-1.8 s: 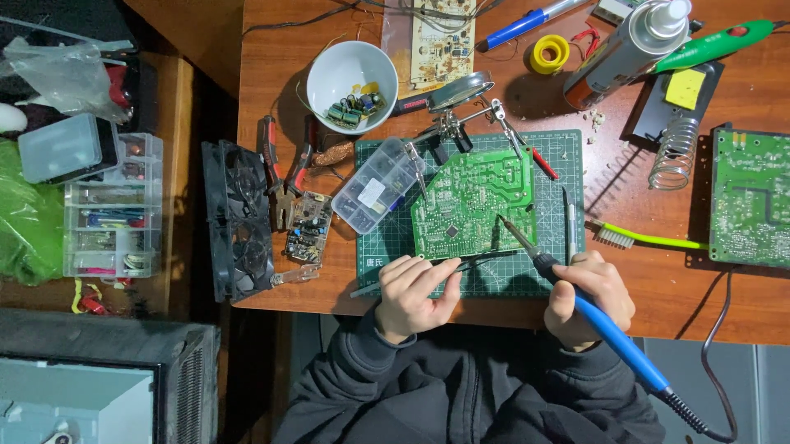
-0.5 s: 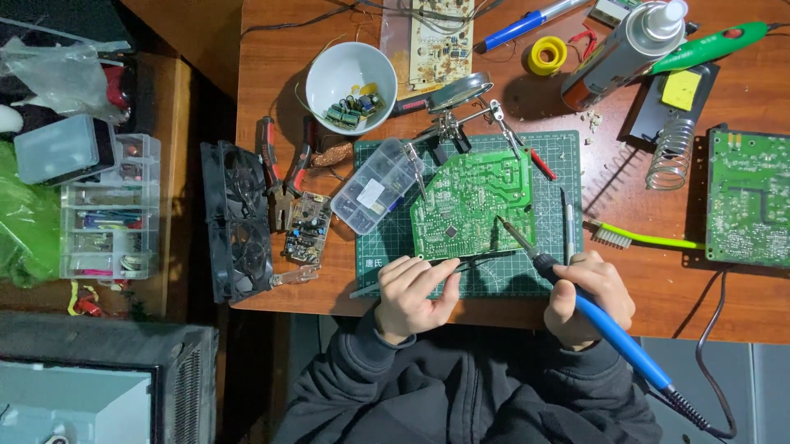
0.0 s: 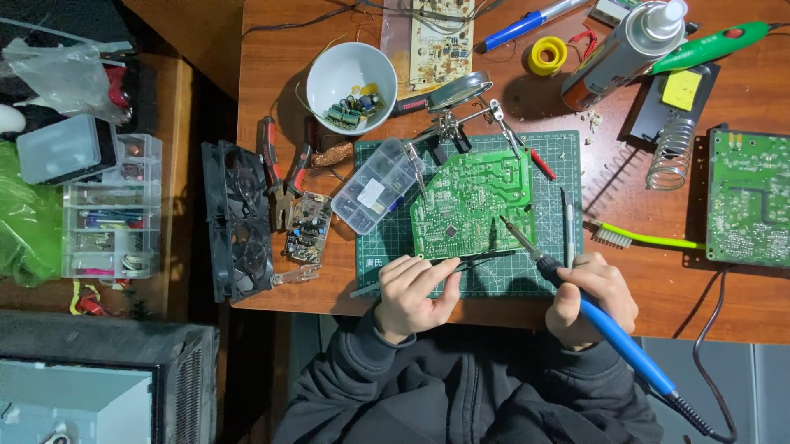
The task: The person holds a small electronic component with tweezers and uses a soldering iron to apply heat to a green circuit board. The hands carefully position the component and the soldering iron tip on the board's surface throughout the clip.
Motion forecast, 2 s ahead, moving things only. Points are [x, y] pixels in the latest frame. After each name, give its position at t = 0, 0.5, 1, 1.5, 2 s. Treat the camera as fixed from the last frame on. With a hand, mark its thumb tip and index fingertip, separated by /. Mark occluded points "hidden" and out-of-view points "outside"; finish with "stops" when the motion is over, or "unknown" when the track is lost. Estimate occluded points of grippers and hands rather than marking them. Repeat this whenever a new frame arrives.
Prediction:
right hand: [565, 281]/[558, 274] [556, 278]/[550, 272] [563, 275]/[559, 270] [579, 268]/[586, 275] [582, 262]/[585, 281]

